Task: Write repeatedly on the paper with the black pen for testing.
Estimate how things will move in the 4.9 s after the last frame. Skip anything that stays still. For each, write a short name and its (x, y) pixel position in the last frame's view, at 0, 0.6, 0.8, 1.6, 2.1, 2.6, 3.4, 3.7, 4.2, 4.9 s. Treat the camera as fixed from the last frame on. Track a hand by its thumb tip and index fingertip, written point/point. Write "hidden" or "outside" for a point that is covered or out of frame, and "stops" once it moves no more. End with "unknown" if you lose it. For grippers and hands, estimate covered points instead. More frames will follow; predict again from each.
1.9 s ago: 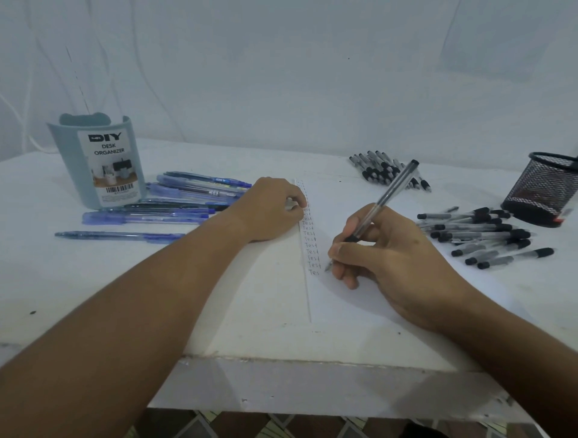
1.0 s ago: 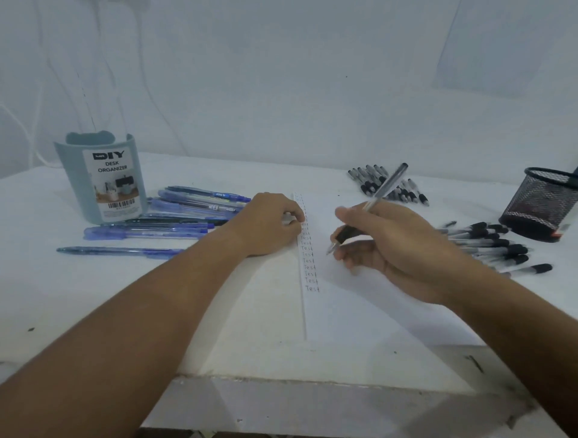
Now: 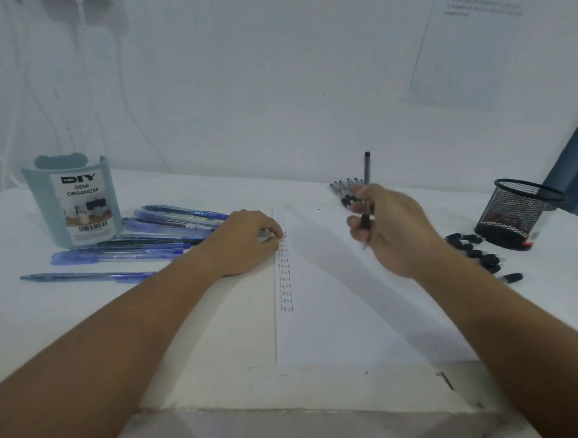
black retractable pen: (367, 200) (401, 194) (395, 200) hidden hidden hidden hidden hidden hidden hidden
black retractable pen: (420, 243) (420, 243) (420, 243) (420, 243) (423, 244) (397, 193) (421, 200) (404, 181) (334, 249) (331, 258)
right hand: (356, 199)/(348, 197) (410, 201)/(408, 197) (401, 195)/(403, 196) (425, 228)/(399, 236) (411, 237)/(401, 239) (388, 189)/(384, 186) (404, 176)/(411, 153) (405, 149)/(394, 162) (304, 271)/(316, 257) (296, 295)/(313, 271)

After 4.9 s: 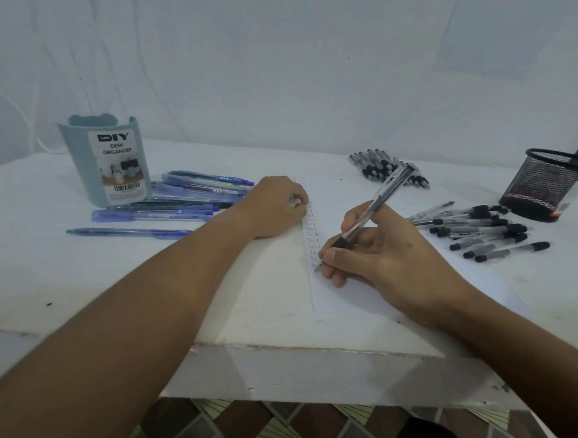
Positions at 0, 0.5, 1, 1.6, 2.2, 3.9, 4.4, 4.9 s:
black retractable pen: (365, 218) (364, 219) (364, 218) (372, 217) (372, 218) (413, 157) (422, 159) (416, 171)
right hand: (329, 252)/(345, 231) (328, 253)/(345, 231) (331, 252)/(347, 232) (337, 253)/(354, 229) (337, 252)/(354, 230) (398, 146)/(395, 147) (425, 157)/(431, 159) (417, 168)/(421, 171)

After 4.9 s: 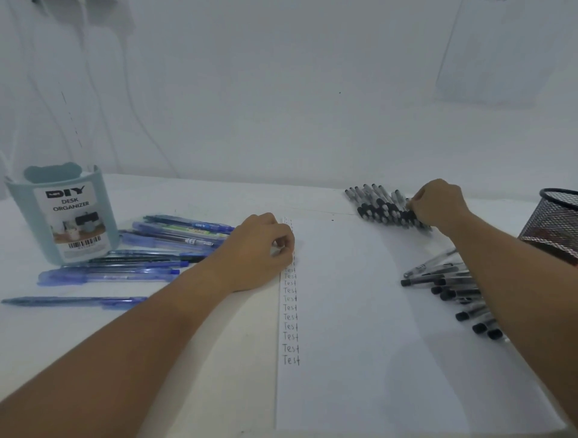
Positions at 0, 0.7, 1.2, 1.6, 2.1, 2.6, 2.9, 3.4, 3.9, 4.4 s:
black retractable pen: hidden hidden (468, 271) (456, 263) (429, 206) (443, 213) (420, 199) (366, 252) (342, 295) (343, 297)
right hand: (418, 205)/(422, 208) (449, 234)/(418, 245) (468, 255)/(438, 266) (461, 255)/(444, 257) (433, 195)/(416, 147) (430, 187)/(430, 158) (420, 170)/(399, 184) (323, 286)/(335, 271) (299, 343)/(318, 317) (296, 347)/(315, 321)

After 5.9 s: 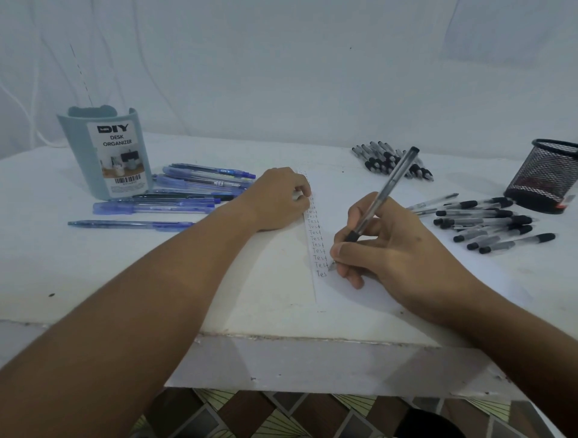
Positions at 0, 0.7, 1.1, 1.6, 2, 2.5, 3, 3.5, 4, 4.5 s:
black retractable pen: (374, 209) (390, 172) (391, 188) (392, 185) (434, 134) (416, 149) (415, 158) hidden hidden hidden
black retractable pen: (442, 209) (442, 209) (442, 209) (442, 209) (442, 209) (442, 209) (442, 209) (443, 208) (431, 183) (419, 137)
right hand: (336, 248)/(352, 229) (374, 155)/(371, 184) (382, 162)/(367, 174) (382, 161)/(376, 174) (419, 144)/(418, 145) (409, 147)/(423, 148) (421, 148)/(418, 154) (452, 203)/(432, 203) (444, 181)/(426, 186) (403, 137)/(429, 107)

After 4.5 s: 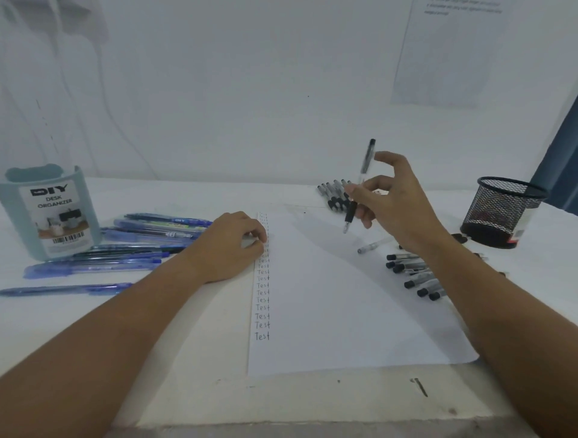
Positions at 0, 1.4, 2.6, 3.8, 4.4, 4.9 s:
black retractable pen: (359, 186) (321, 242) (313, 272) (324, 269) stops
right hand: (348, 184)/(373, 154) (285, 274)/(297, 253) (268, 322)/(283, 295) (279, 321)/(292, 292) stops

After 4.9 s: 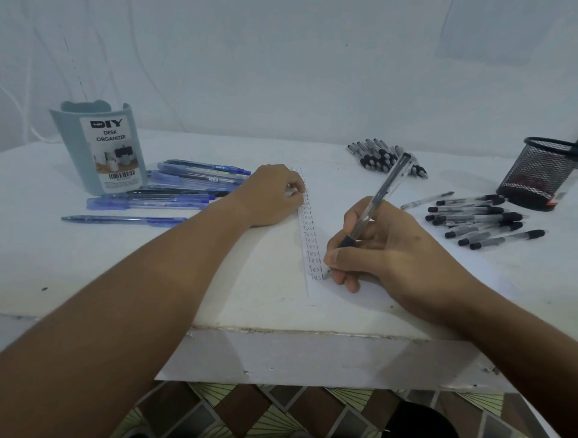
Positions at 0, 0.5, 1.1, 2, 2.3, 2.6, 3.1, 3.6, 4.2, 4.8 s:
black retractable pen: (368, 215) (376, 205) (390, 176) (412, 144) (406, 156) hidden hidden hidden hidden hidden
silver pen: (427, 200) (427, 200) (427, 200) (427, 200) (427, 200) (427, 200) (427, 200) (423, 161) (365, 213) (360, 225)
right hand: (333, 256)/(346, 230) (344, 206)/(359, 213) (389, 143)/(366, 159) (421, 145)/(418, 145) (411, 150)/(410, 150) (419, 145)/(419, 150) (441, 192)/(419, 195) (430, 166)/(415, 172) (333, 237)/(347, 215) (328, 257)/(342, 229)

